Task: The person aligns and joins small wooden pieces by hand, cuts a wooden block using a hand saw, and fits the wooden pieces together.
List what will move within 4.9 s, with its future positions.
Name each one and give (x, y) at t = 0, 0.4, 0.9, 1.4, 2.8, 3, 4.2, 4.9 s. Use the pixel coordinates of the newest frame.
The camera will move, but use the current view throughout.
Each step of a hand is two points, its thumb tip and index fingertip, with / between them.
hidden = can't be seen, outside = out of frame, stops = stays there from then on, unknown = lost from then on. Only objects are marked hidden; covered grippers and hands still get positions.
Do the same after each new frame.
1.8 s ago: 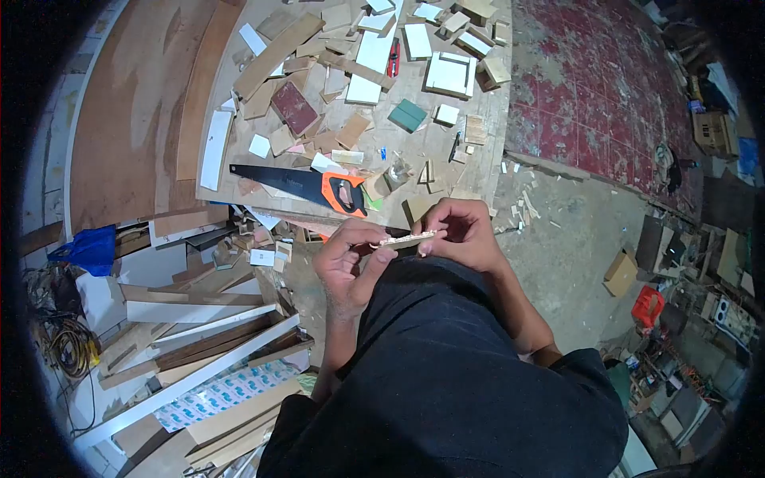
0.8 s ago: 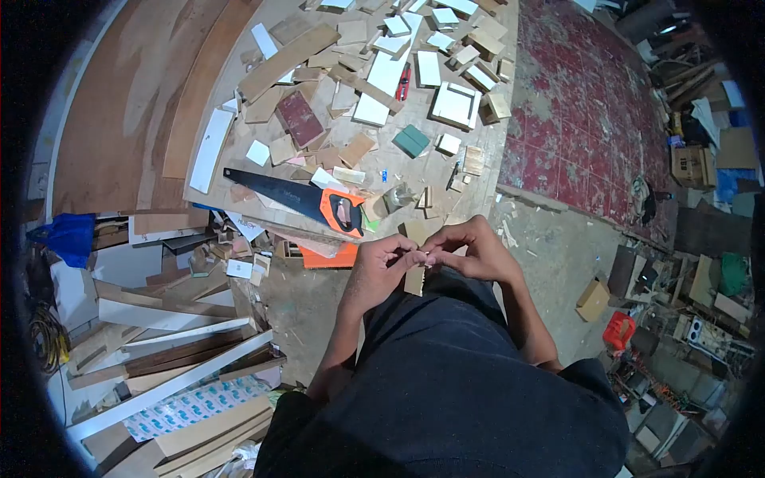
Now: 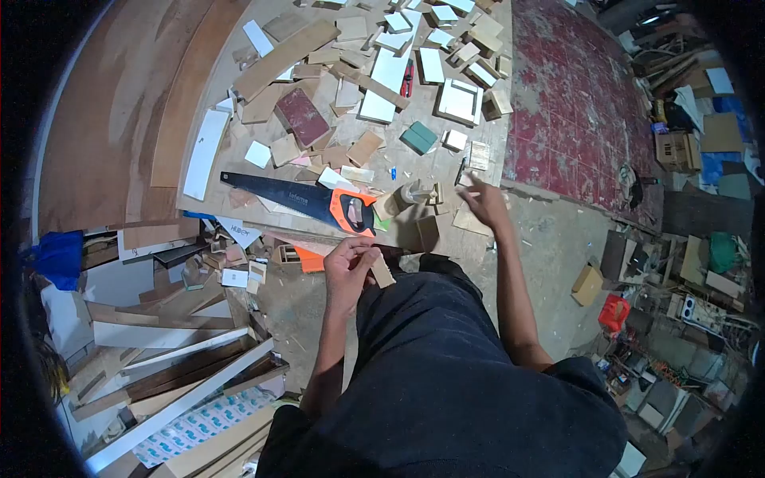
small flat wooden piece: (380, 269) (383, 257) (373, 247) (391, 218) (520, 238) (504, 250) (553, 225) (514, 252)
glue-coated wooden spreader stick: (422, 194) (423, 193) (433, 190) (462, 191) (533, 215) (518, 228) (557, 215) (535, 234)
left hand: (378, 252)/(373, 242) (373, 257)/(370, 248) (370, 251)/(373, 243) (388, 226)/(388, 210) (513, 241)/(514, 232) (502, 255)/(494, 229) (552, 238)/(547, 217) (503, 268)/(504, 245)
right hand: (460, 192)/(469, 184) (428, 199)/(433, 192) (445, 188)/(450, 189) (501, 193)/(495, 196) (568, 228)/(569, 210) (559, 242)/(562, 227) (598, 216)/(584, 207) (579, 222)/(560, 221)

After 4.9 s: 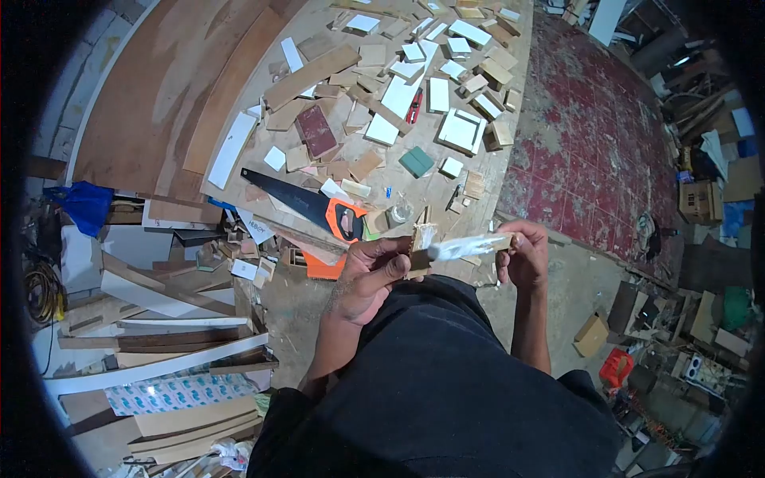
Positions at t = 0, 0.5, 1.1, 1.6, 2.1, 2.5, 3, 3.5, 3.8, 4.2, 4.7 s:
small flat wooden piece: (421, 250) (418, 245) (418, 240) (423, 248) (420, 259) (417, 259) (416, 258) (401, 255) (372, 254) (352, 237) (341, 226)
glue-coated wooden spreader stick: (471, 246) (461, 239) (473, 226) (474, 257) (465, 251) (468, 250) (459, 244) (448, 254) (424, 247) (405, 243) (397, 246)
left hand: (404, 261)/(415, 243) (397, 255)/(405, 240) (396, 247)/(410, 234) (391, 257)/(408, 242) (396, 269)/(412, 255) (389, 265)/(404, 258) (389, 261)/(400, 260) (378, 270)/(390, 256) (352, 266)/(364, 252) (329, 247)/(344, 234) (321, 238)/(331, 225)
right hand: (517, 236)/(497, 234) (511, 232)/(493, 229) (515, 247)/(510, 228) (511, 266)/(520, 257) (498, 269)/(506, 261) (504, 267)/(512, 259) (495, 258)/(501, 249) (492, 260)/(482, 239) (471, 242)/(454, 241) (450, 241)/(435, 242) (444, 238)/(429, 240)

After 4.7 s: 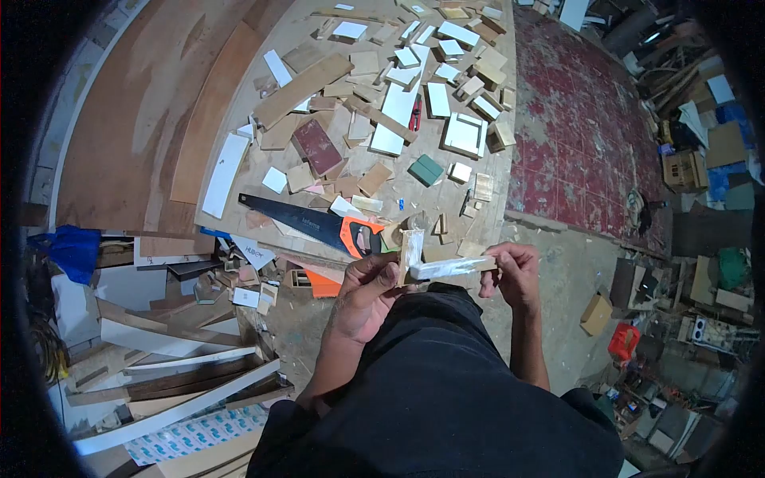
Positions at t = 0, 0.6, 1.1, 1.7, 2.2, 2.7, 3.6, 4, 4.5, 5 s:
small flat wooden piece: (411, 257) (456, 259) (459, 262) (406, 281) (352, 294) (340, 310) (347, 295) (341, 291) (350, 279) (399, 272)
glue-coated wooden spreader stick: (454, 266) (489, 253) (486, 259) (457, 277) (443, 232) (427, 229) (426, 224) (431, 225) (441, 227) (466, 267)
left hand: (391, 272)/(399, 256) (433, 272)/(442, 261) (439, 281)/(445, 267) (382, 295)/(390, 284) (337, 305)/(342, 298) (326, 320)/(331, 311) (334, 308)/(338, 298) (330, 302)/(335, 295) (336, 289)/(341, 282) (382, 289)/(385, 274)
right hand: (502, 253)/(484, 256) (536, 234)/(516, 239) (533, 238)/(513, 243) (496, 267)/(479, 273) (462, 237)/(462, 234) (428, 238)/(431, 234) (427, 229)/(429, 228) (443, 223)/(441, 225) (474, 227)/(468, 228) (512, 251)/(494, 251)

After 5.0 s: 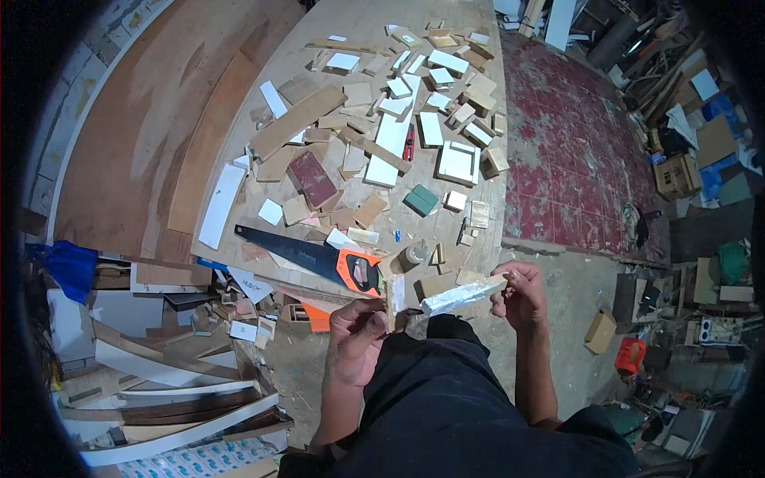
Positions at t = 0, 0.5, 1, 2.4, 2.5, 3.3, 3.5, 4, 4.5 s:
small flat wooden piece: (396, 300) (405, 314) (415, 318) (442, 281) (453, 280) (569, 280) (572, 279) (589, 290) (593, 303)
glue-coated wooden spreader stick: (465, 293) (471, 304) (490, 327) (497, 287) (495, 274) (565, 242) (580, 266) (593, 265) (595, 283)
left hand: (378, 317)/(382, 302) (404, 336)/(393, 315) (403, 334)/(403, 317) (419, 290)/(426, 272) (429, 294)/(435, 278) (563, 298)/(560, 280) (567, 302)/(564, 285) (583, 312)/(583, 296) (586, 323)/(586, 311)
right hand: (512, 272)/(494, 274) (530, 301)/(519, 289) (553, 324)/(544, 306) (545, 273)/(532, 259) (547, 262)/(533, 248) (598, 225)/(584, 215) (605, 238)/(593, 230) (617, 242)/(601, 232) (618, 262)/(607, 253)

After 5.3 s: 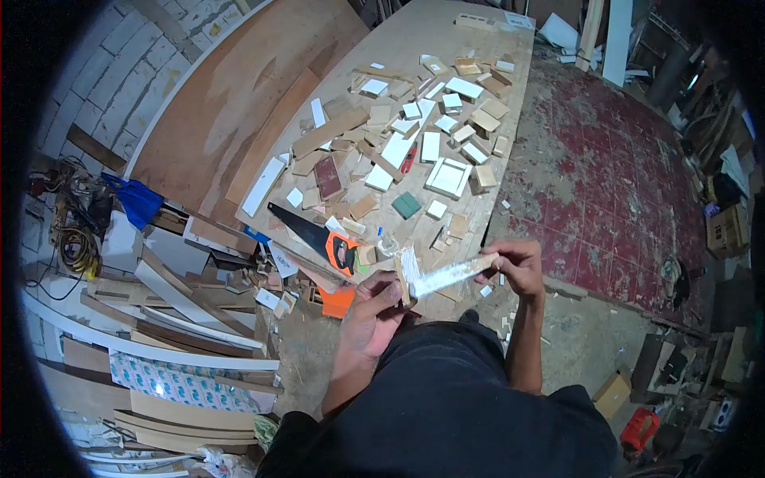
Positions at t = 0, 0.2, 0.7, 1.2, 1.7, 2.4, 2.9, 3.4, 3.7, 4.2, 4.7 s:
small flat wooden piece: (408, 275) (403, 275) (397, 281) (392, 276) (374, 257) (376, 246) (374, 263) (381, 270) (383, 271) (385, 276) (389, 270)
glue-coated wooden spreader stick: (454, 274) (455, 285) (451, 273) (444, 277) (431, 262) (435, 240) (429, 274) (435, 278) (438, 261) (453, 274) (448, 263)
left hand: (392, 288)/(397, 274) (390, 286)/(394, 275) (382, 297)/(386, 281) (376, 289)/(382, 279) (361, 274)/(365, 261) (377, 273)/(370, 257) (353, 274)/(365, 260) (362, 280)/(371, 270) (367, 280)/(375, 269) (363, 289)/(375, 276) (375, 288)/(375, 271)
right hand: (496, 260)/(485, 251) (495, 265)/(485, 258) (492, 257)/(479, 246) (481, 255)/(471, 247) (470, 245)/(460, 237) (485, 242)/(481, 230) (477, 261)/(469, 252) (480, 261)/(470, 251) (485, 250)/(474, 240) (494, 226)/(470, 243) (498, 215)/(481, 249)

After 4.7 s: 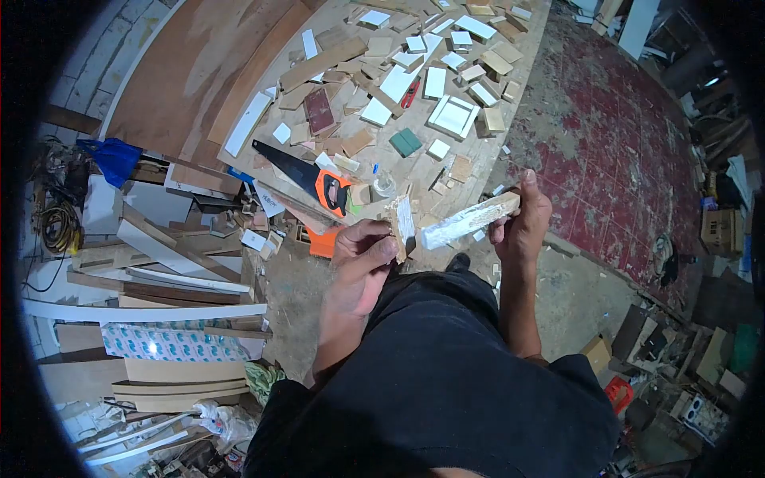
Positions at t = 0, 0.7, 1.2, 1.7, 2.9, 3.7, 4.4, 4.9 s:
small flat wooden piece: (403, 227) (384, 203) (365, 194) (314, 165) (229, 163) (259, 187) (240, 183) (244, 178)
glue-coated wooden spreader stick: (470, 220) (459, 224) (437, 218) (371, 189) (281, 160) (305, 192) (291, 183) (377, 173)
left hand: (386, 249)/(385, 228) (383, 228)/(375, 201) (355, 211)/(355, 189) (301, 177)/(308, 162) (219, 175)/(223, 165) (235, 204)/(254, 184) (229, 193)/(235, 187) (230, 181)/(241, 173)
right hand: (532, 173)/(508, 209) (543, 197)/(520, 217) (520, 190)/(497, 207) (443, 169)/(431, 188) (304, 148)/(312, 132) (329, 166)/(335, 150) (318, 167)/(319, 153) (392, 174)/(399, 169)

